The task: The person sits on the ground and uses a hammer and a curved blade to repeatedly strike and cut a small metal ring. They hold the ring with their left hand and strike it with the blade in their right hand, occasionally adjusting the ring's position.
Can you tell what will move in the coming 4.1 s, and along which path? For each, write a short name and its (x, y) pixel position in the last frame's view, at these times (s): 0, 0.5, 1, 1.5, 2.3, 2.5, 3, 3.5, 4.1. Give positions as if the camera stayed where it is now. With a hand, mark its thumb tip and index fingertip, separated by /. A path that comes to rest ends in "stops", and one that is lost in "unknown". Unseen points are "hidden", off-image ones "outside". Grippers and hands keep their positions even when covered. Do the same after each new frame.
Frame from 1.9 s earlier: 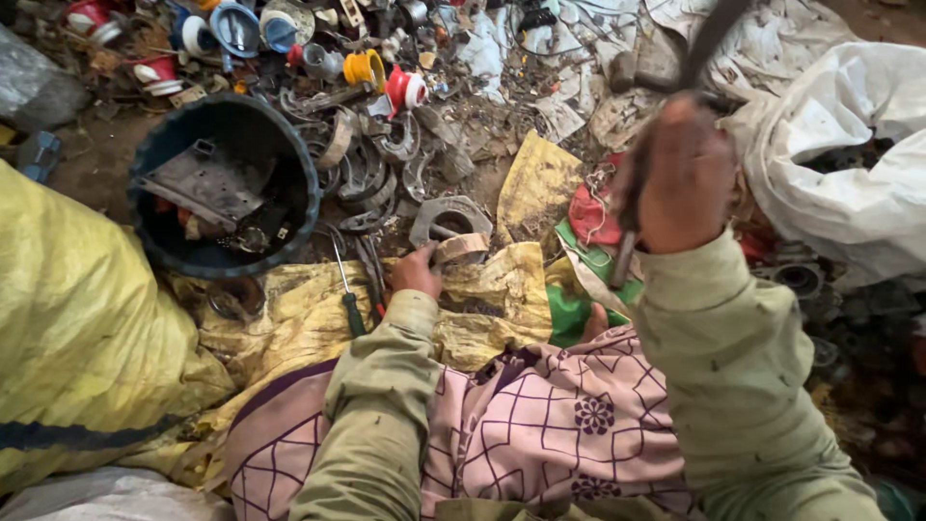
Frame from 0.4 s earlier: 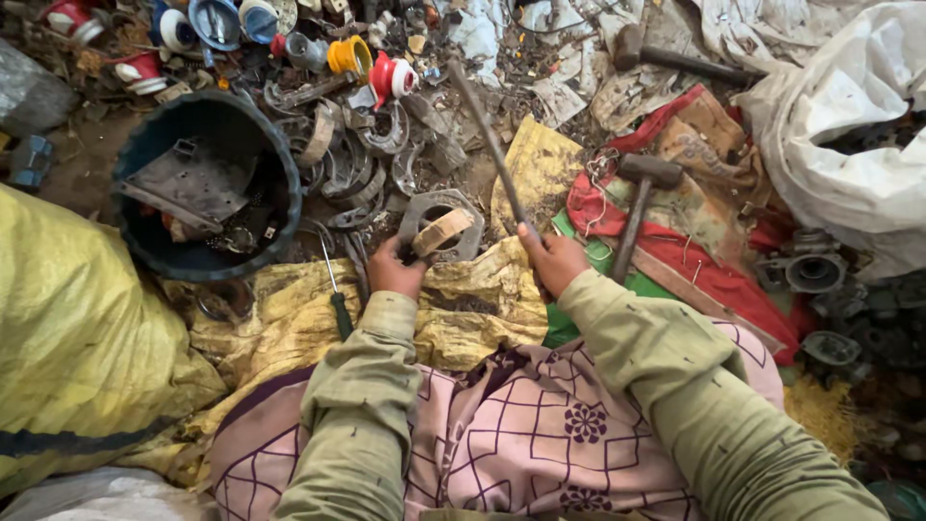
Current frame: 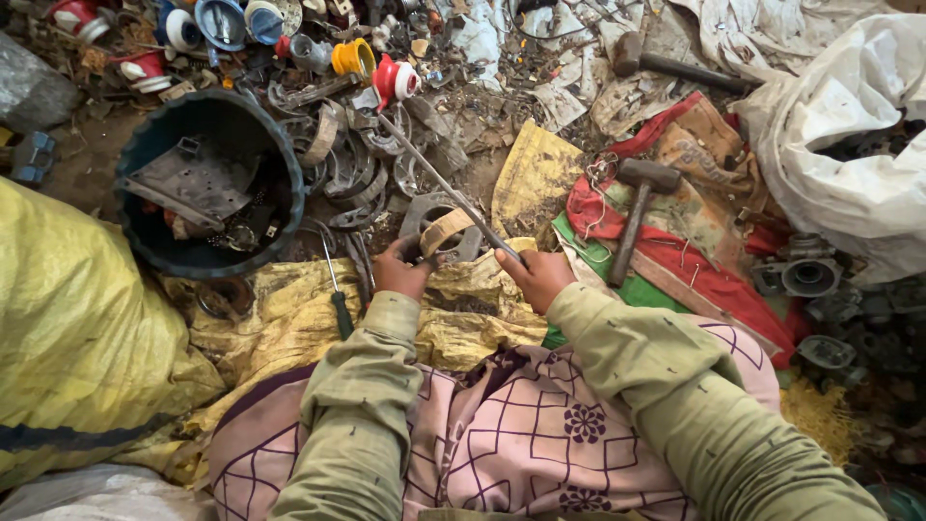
curved metal half-ring with tan lining: (443, 230) (446, 227) (437, 235) (437, 235) (423, 230) (441, 237) (449, 243) stops
long curved blade with metal handle: (457, 198) (498, 174) (486, 186) (486, 186) (482, 186) (478, 188) (467, 209) (484, 184) (519, 152)
left hand: (442, 259)/(424, 240) (439, 253)/(424, 233) (429, 257)/(411, 233) (421, 259)/(411, 232) (411, 252)/(399, 229) (423, 258)/(414, 233) (437, 263)/(422, 235) (433, 261)/(433, 233) (429, 260)/(430, 232)
right hand: (500, 256)/(525, 281) (520, 235)/(533, 274) (512, 241)/(529, 278) (509, 243)/(528, 280) (508, 243)/(525, 283) (507, 246)/(522, 286) (497, 261)/(506, 288) (508, 235)/(515, 274) (531, 224)/(528, 261)

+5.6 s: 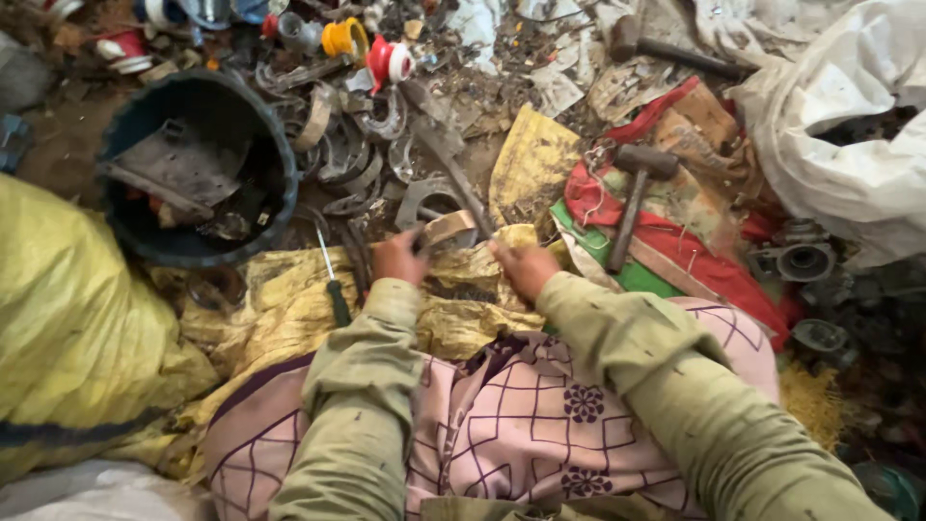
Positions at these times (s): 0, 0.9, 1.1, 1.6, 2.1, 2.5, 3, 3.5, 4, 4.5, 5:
long curved blade with metal handle: (462, 188) (466, 189) (467, 189) (461, 201) (462, 204) (501, 177) (560, 136) (580, 128) (525, 138) (507, 161) hidden
right hand: (492, 246)/(513, 271) (520, 235)/(532, 255) (499, 246)/(516, 274) (488, 252)/(511, 275) (490, 253)/(514, 269) (515, 239)/(528, 251) (538, 219)/(537, 229) (553, 200)/(549, 225) (522, 214)/(526, 227) (518, 217)/(525, 237) (516, 232)/(521, 228)

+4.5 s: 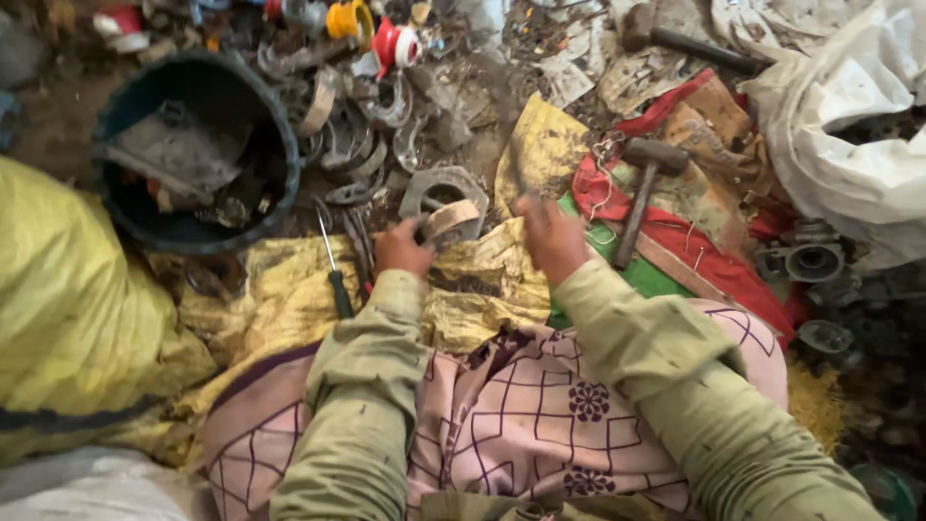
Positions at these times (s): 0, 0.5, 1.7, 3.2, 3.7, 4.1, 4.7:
long curved blade with metal handle: (514, 152) hidden (466, 200) hidden (490, 181) (706, 85) (724, 74)
left hand: (432, 242)/(424, 215) (431, 242)/(424, 214) (430, 236)/(414, 216) (419, 197)/(389, 191) (409, 199)/(382, 190) stops
right hand: (523, 210)/(529, 231) (520, 225)/(526, 221) (481, 255)/(506, 279) (581, 199)/(581, 186) (518, 243)/(523, 261) (600, 176)/(599, 180) (675, 108)/(657, 135)

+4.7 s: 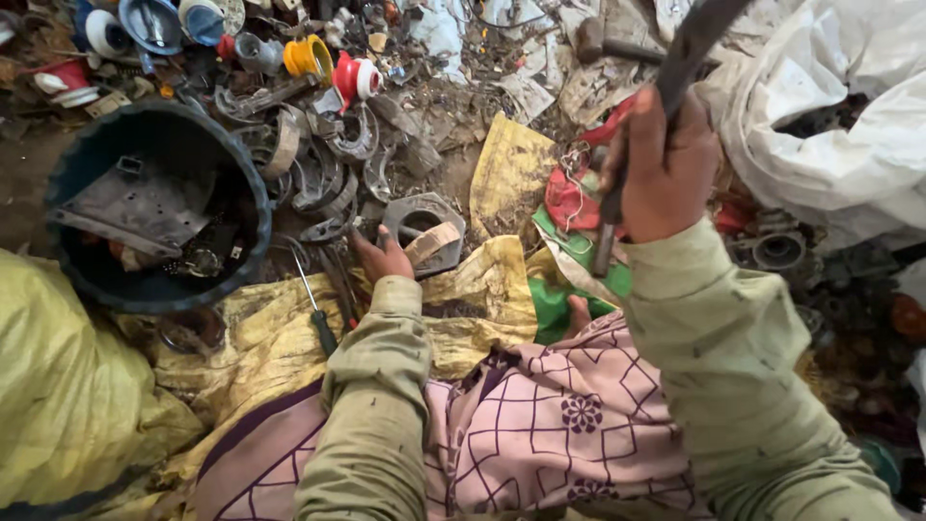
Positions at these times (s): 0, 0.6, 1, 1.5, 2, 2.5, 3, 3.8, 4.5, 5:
curved metal half-ring with tan lining: (430, 243) (422, 245) (391, 245) (399, 281) (417, 320) (388, 303) (411, 318) (424, 330) (437, 327) (445, 329)
long curved blade with metal handle: (668, 87) (518, 156) (479, 204) (441, 200) (445, 208) (465, 227) (477, 245) (483, 244) (460, 270) (460, 270)
left hand: (382, 223)/(348, 220) (374, 223)/(352, 216) (393, 256)/(374, 235) (413, 310)/(382, 295) (432, 349)/(398, 348) (380, 311)/(375, 298) (430, 335)/(390, 321) (448, 339)/(419, 314) (446, 341)/(435, 312) (458, 342)/(448, 320)
right hand: (627, 122)/(614, 146) (525, 239)/(523, 266) (460, 229)/(465, 246) (413, 227)/(419, 238) (426, 224)/(425, 229) (457, 234)/(454, 240) (473, 262)/(468, 257) (487, 273)/(475, 269) (445, 348)/(433, 307) (449, 328)/(451, 313)

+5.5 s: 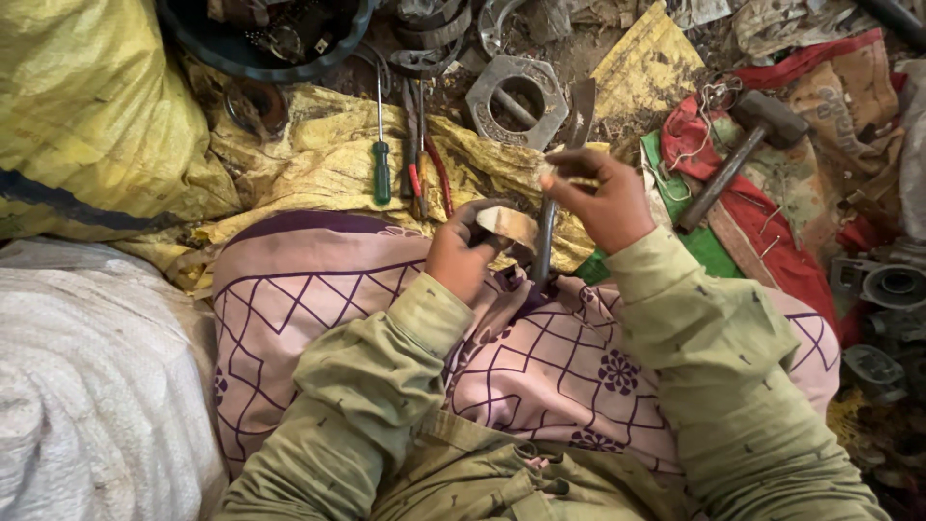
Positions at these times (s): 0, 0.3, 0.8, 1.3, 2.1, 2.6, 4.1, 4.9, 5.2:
curved metal half-ring with tan lining: (508, 227) (499, 213) (503, 216) (514, 224) (513, 217) (498, 202) (546, 207) (542, 214) (543, 216)
left hand: (505, 242)/(504, 207) (491, 228)/(488, 193) (493, 230)/(487, 196) (505, 237)/(503, 206) (483, 222)/(488, 197) (474, 212)/(478, 195) (489, 199)/(501, 203) (467, 189)/(512, 210) (470, 191)/(515, 215)
right hand: (544, 184)/(552, 155) (524, 223)/(531, 208) (533, 198)/(537, 175) (531, 198)/(541, 199) (550, 189)/(548, 187) (531, 216)/(532, 207) (557, 176)/(539, 201) (548, 183)/(536, 203) (548, 183)/(536, 208)

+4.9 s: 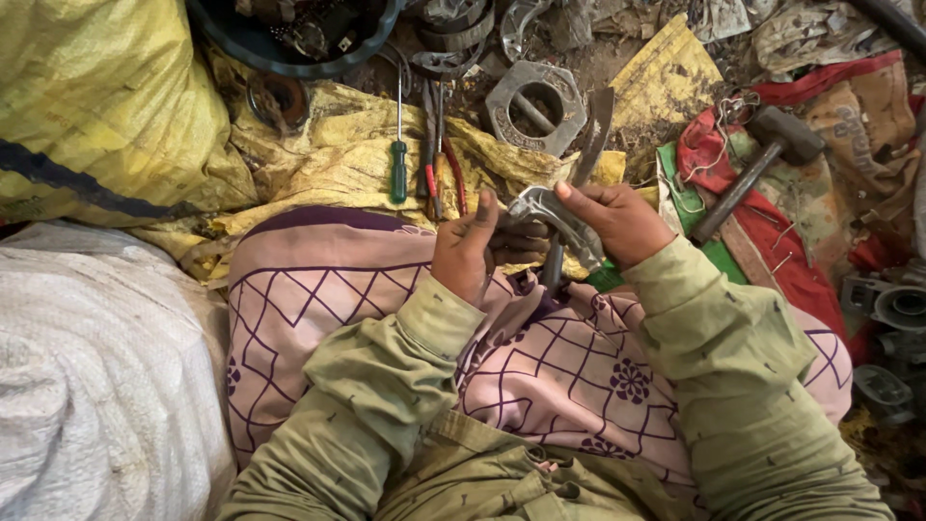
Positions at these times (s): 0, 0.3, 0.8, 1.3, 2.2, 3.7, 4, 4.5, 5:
curved metal half-ring with tan lining: (556, 221) (557, 223) (555, 223) (539, 213) (519, 206) (484, 206) stops
left hand: (484, 193)/(526, 216) (488, 195)/(529, 221) (510, 209)/(530, 218) (504, 209)/(525, 210) (483, 201)/(508, 200) (469, 206)/(476, 205) stops
right hand: (563, 191)/(549, 210) (563, 191)/(549, 215) (559, 193)/(548, 220) (553, 201)/(548, 190) (549, 200)/(542, 179) (672, 127)/(595, 156) (651, 137)/(618, 182) (614, 142)/(639, 127) (602, 148)/(638, 154)

